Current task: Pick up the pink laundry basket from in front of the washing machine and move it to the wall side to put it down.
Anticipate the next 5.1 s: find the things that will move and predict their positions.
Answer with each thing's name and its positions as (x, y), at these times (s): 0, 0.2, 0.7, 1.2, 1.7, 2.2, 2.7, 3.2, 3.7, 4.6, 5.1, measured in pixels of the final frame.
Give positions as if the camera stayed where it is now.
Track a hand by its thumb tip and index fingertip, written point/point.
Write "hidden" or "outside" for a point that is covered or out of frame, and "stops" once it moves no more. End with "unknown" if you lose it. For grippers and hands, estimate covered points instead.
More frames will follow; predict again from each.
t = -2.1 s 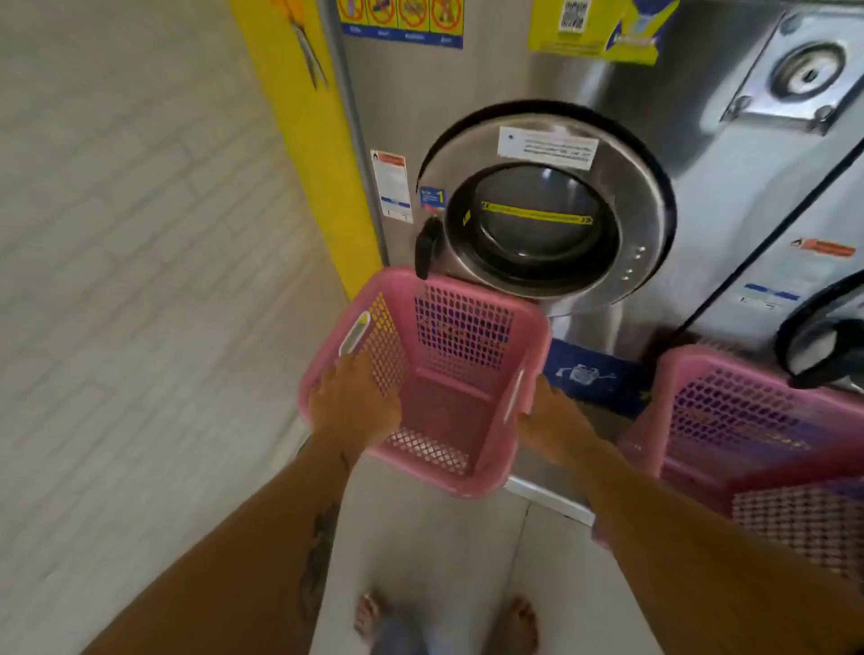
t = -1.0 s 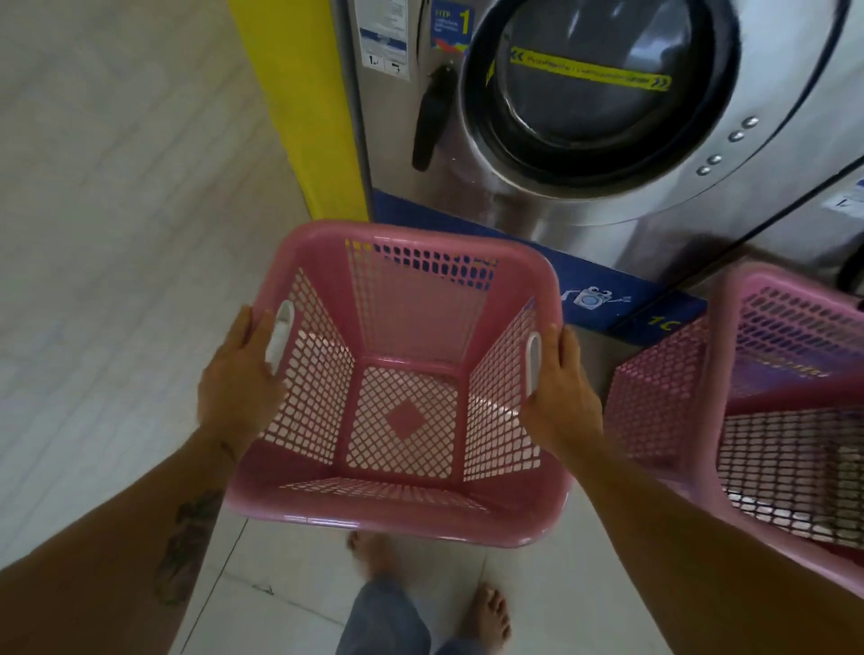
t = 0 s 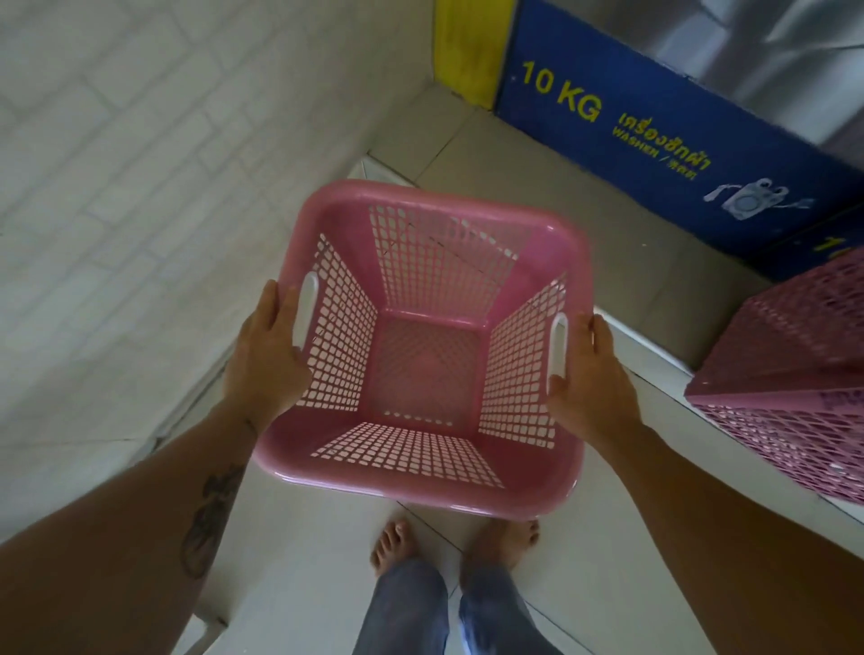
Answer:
pink laundry basket: (425, 354) (419, 278) (419, 278) (419, 278) (419, 278) (419, 278) (419, 278) (419, 278) (419, 278) (419, 278) hidden
pink laundry basket: (790, 378) (790, 378) (790, 378) (790, 378) outside outside outside outside (821, 498) outside outside
left hand: (300, 354)/(295, 285) (322, 326)/(326, 269) outside outside outside outside outside (775, 396)/(816, 343) (676, 459)/(680, 389) unknown
right hand: (545, 376)/(574, 312) (598, 348)/(629, 290) outside unknown

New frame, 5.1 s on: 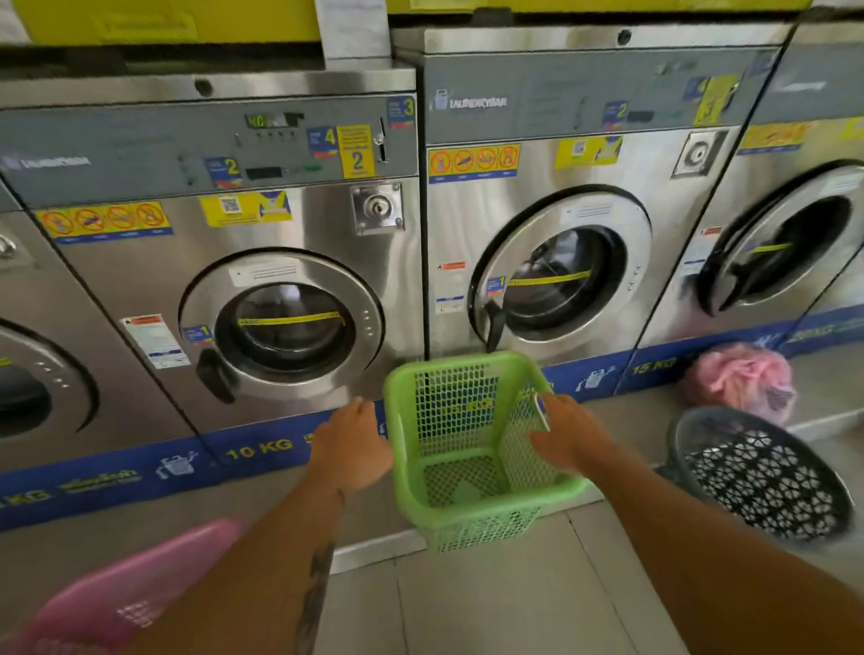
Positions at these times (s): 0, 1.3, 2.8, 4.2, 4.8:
green laundry basket: (479, 448) (478, 479) (442, 608) outside hidden
left hand: (378, 435)/(374, 423) (407, 464)/(399, 418) (342, 639)/(332, 596) outside outside
right hand: (527, 432)/(540, 400) (550, 423)/(542, 381) (509, 588)/(507, 526) outside outside

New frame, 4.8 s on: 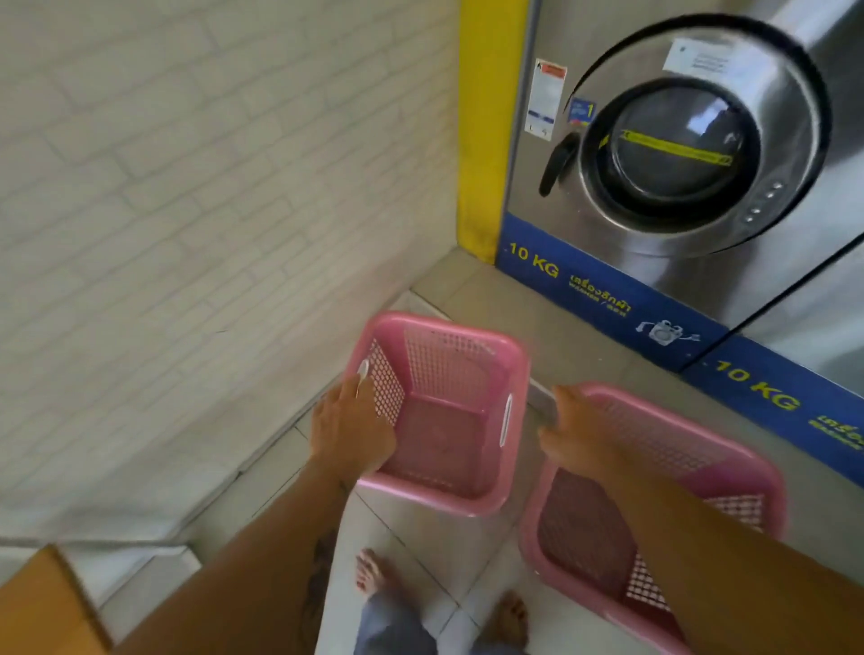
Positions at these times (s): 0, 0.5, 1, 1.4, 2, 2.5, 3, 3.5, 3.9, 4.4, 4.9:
pink laundry basket: (435, 412) (436, 417) (426, 424) (389, 433) outside outside hidden hidden hidden outside outside
left hand: (384, 415)/(373, 377) (365, 391)/(358, 346) (341, 385)/(336, 343) (268, 421)/(251, 369) outside unknown
right hand: (545, 428)/(554, 400) (499, 397)/(516, 369) (497, 397)/(505, 353) (471, 369)/(469, 307) (307, 610)/(244, 517) unknown

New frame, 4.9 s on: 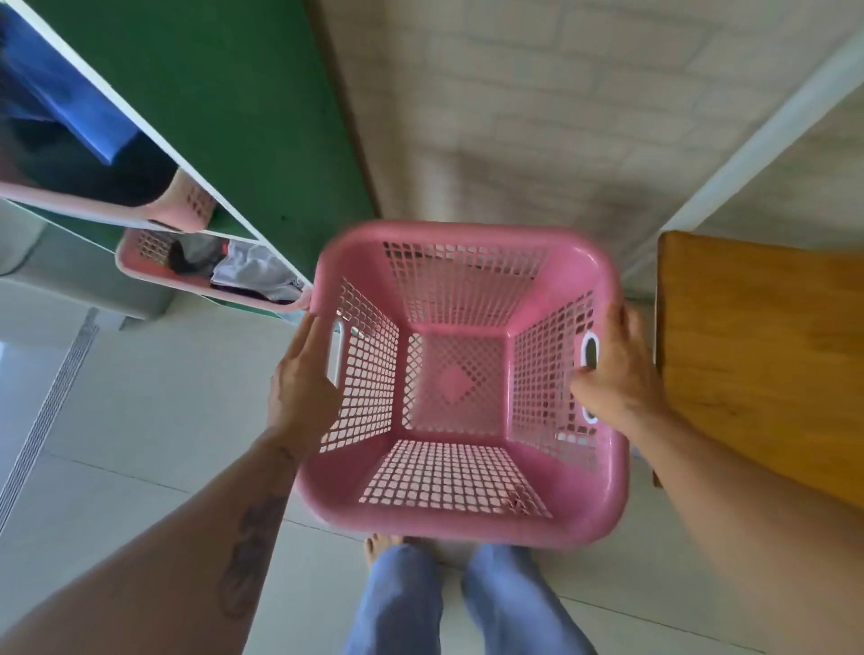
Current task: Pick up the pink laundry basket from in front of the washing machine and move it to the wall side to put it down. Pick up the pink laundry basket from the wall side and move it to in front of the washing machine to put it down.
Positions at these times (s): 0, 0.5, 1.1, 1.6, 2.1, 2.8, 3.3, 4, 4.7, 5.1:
pink laundry basket: (462, 382) (484, 395) stops
left hand: (312, 393)/(341, 299) (332, 370)/(362, 328) unknown
right hand: (579, 380)/(607, 293) (626, 401)/(642, 348) unknown

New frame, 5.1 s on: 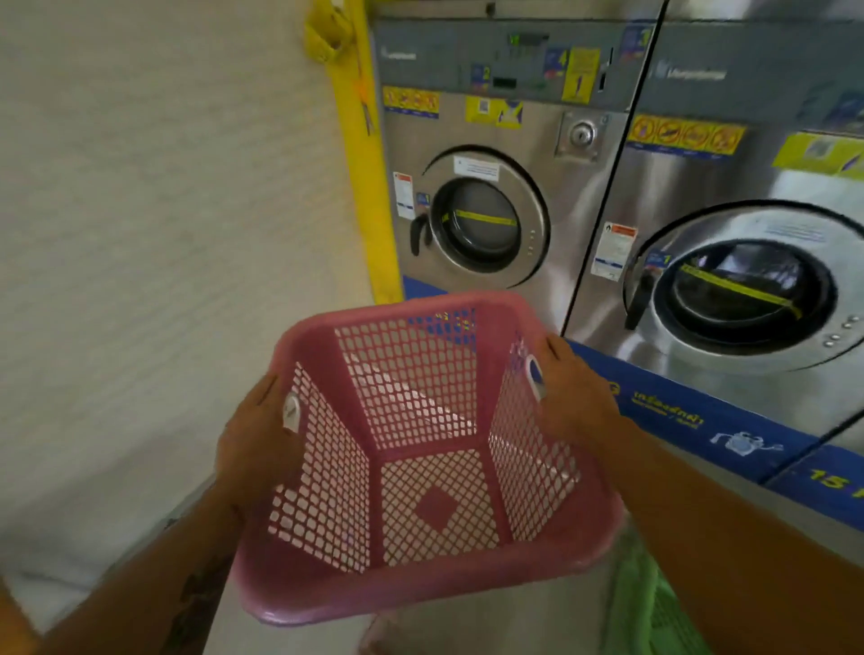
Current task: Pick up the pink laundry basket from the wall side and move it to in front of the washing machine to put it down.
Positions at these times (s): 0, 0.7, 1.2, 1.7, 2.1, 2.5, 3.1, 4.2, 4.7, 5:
pink laundry basket: (429, 462) outside hidden hidden hidden outside outside outside stops
right hand: (541, 400)/(536, 341) outside unknown

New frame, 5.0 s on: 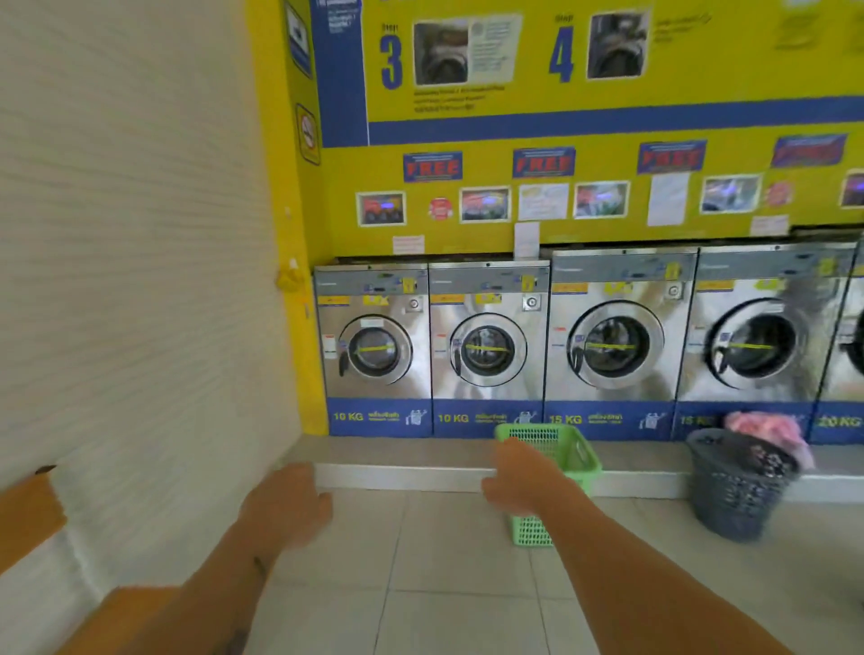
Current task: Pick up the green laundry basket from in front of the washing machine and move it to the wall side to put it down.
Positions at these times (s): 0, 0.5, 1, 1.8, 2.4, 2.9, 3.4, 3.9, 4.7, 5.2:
green laundry basket: (551, 479) (551, 479) (551, 479) (551, 479) (548, 483) (541, 465) (499, 420) (438, 441) outside outside
left hand: (326, 486)/(310, 466) (458, 408)/(449, 408) (496, 368)/(490, 373) (511, 396)/(506, 392) (512, 450)/(502, 431) (498, 427)/(490, 411) (471, 392)/(455, 376) (432, 433)/(403, 405) outside unknown
right hand: (487, 481)/(495, 465) (563, 415)/(564, 412) (578, 380)/(588, 377) (580, 392)/(585, 385) (581, 447)/(579, 433) (575, 427)/(569, 409) (537, 375)/(526, 357) (469, 379)/(448, 362) (228, 539)/(169, 512) outside

